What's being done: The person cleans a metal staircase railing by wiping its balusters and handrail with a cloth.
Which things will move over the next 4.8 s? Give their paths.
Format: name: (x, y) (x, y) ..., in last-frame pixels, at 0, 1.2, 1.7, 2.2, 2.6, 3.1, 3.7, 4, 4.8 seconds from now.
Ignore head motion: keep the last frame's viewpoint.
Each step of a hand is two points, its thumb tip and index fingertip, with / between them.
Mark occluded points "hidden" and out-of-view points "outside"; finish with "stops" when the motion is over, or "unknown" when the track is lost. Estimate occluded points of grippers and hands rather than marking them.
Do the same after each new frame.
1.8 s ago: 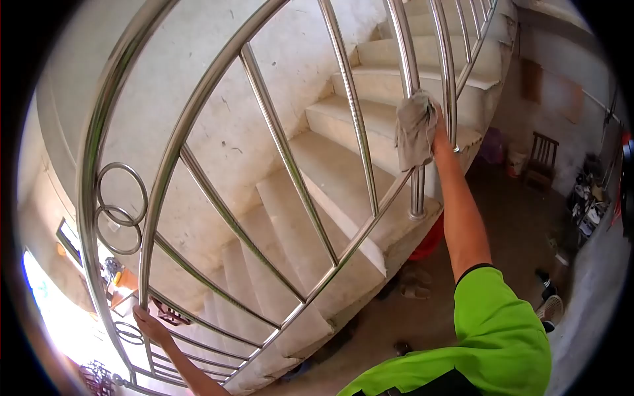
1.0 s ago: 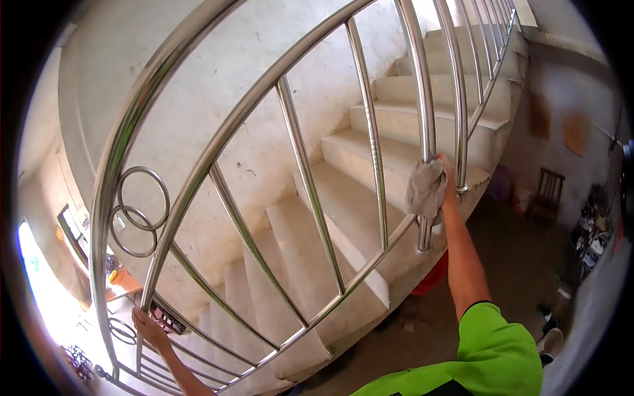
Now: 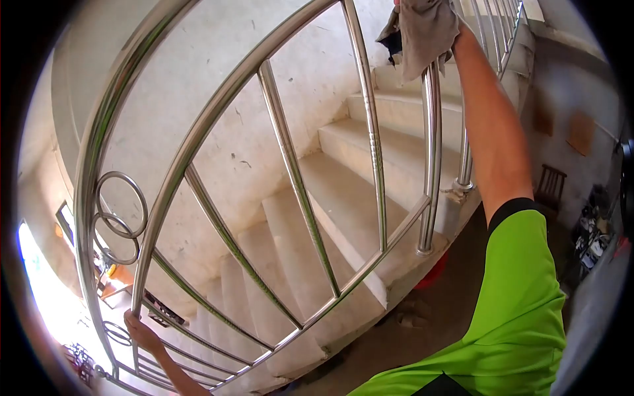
grey-beige cleaning cloth: (424, 34) (415, 18) (421, 41) (431, 95) (434, 166) (442, 166) (413, 23) (417, 43) (431, 181)
right hand: outside/(406, 5) outside (413, 4)/(404, 9) (427, 67)/(418, 70) (444, 151)/(434, 151) (449, 134)/(438, 133) outside (411, 13)/(403, 16) (442, 162)/(434, 159)

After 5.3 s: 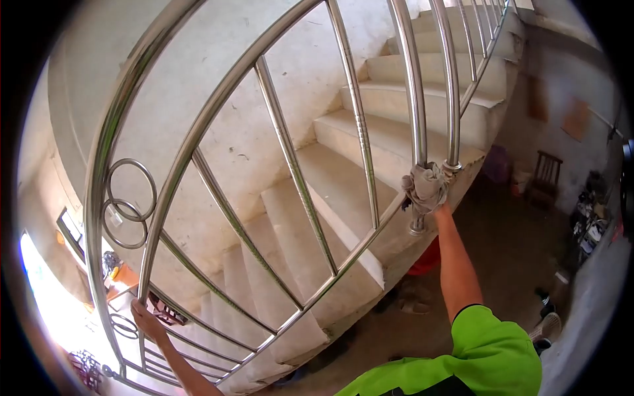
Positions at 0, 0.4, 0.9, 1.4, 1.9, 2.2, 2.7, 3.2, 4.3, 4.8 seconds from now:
grey-beige cleaning cloth: (426, 188) (442, 140) (419, 132) (412, 224) (417, 213) (430, 223) (414, 203) (419, 226) (409, 200) (379, 242)
right hand: (418, 177)/(414, 173) (435, 119)/(431, 114) (425, 112)/(423, 106) (423, 206)/(421, 202) (419, 193)/(418, 188) (418, 202)/(421, 196) (402, 188)/(400, 182) (424, 213)/(415, 210) (411, 188)/(402, 186) (381, 230)/(376, 228)

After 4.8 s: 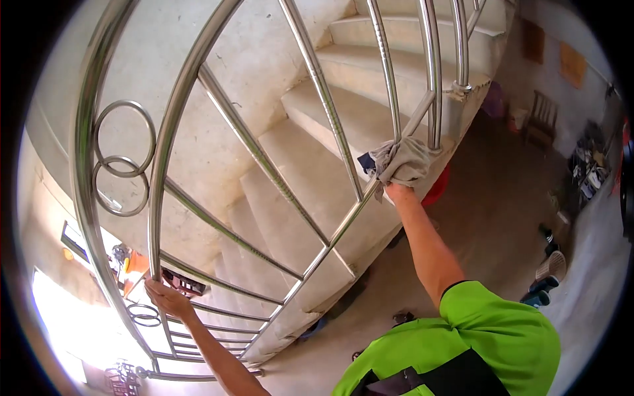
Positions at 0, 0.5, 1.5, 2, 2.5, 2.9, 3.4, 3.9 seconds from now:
grey-beige cleaning cloth: (401, 161) (367, 218) (359, 230) (353, 193) (292, 139) (308, 182) (314, 259) (236, 219)
left hand: (153, 281)/(155, 280) (173, 305)/(154, 294) (308, 362)/(309, 362) (299, 362)/(307, 359) unknown
right hand: (402, 149)/(396, 147) (366, 204)/(358, 201) (343, 223)/(340, 221) (339, 181)/(341, 159) (268, 134)/(268, 109) (294, 190)/(293, 167) (307, 255)/(302, 236) (227, 221)/(227, 189)

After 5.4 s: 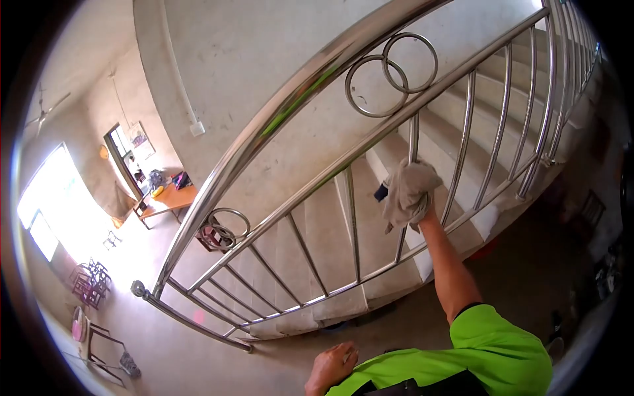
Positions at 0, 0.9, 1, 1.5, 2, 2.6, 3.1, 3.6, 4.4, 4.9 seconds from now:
grey-beige cleaning cloth: (408, 192) (419, 151) (416, 156) (414, 239) (371, 145) (364, 177) (368, 165) (372, 165) (375, 167) (359, 195)
left hand: (356, 352)/(353, 346) (381, 338)/(375, 335) (379, 337)/(372, 335) (245, 299)/(234, 287) (173, 227)/(180, 230) (172, 219)/(181, 239) stops
right hand: (409, 182)/(412, 164) (402, 134)/(406, 127) (400, 144)/(404, 135) (404, 218)/(403, 208) (385, 128)/(375, 121) (339, 163)/(344, 159) (361, 143)/(366, 134) (362, 146)/(369, 138) (365, 155)/(372, 145) (340, 185)/(343, 187)

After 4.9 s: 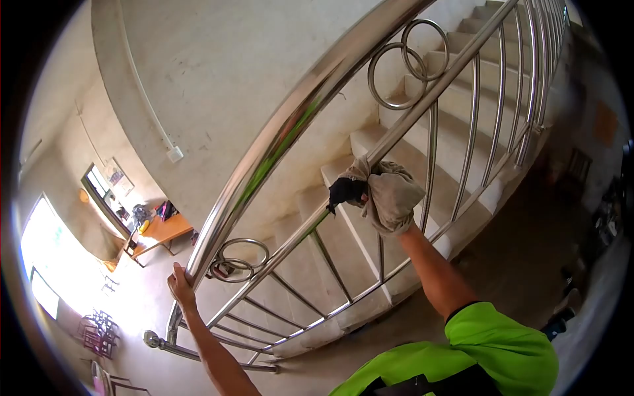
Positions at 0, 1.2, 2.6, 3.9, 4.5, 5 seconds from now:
grey-beige cleaning cloth: (384, 195) (350, 181) (333, 291) (451, 207) (378, 119) (325, 148)
right hand: (362, 188)/(365, 190) (358, 177)/(337, 166) (341, 275)/(331, 278) (452, 193)/(454, 179) (388, 87)/(372, 82) (286, 133)/(297, 130)

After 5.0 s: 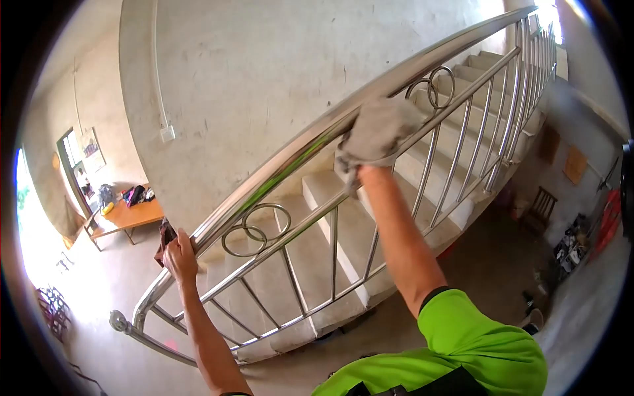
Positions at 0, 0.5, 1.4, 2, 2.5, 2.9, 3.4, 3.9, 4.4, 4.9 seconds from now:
grey-beige cleaning cloth: (376, 134) (367, 198) (352, 173) (385, 202) (502, 204) (528, 129) (525, 70) (506, 80) (506, 101) (501, 146)
left hand: (180, 229)/(192, 248) (179, 230)/(191, 247) (251, 389)/(335, 348) (495, 382)/(565, 307) (491, 241)/(493, 232) (452, 279)/(448, 280) (450, 260)/(447, 260) (482, 248)/(478, 248) (490, 267)/(485, 267) (496, 279)/(493, 279)
right hand: (351, 117)/(358, 117) (391, 172)/(373, 168) (358, 184)/(352, 172) (389, 210)/(390, 191) (508, 192)/(501, 189) (536, 122)/(535, 120) (530, 65)/(535, 65) (510, 59)/(512, 57) (511, 93)/(510, 92) (506, 136)/(502, 138)

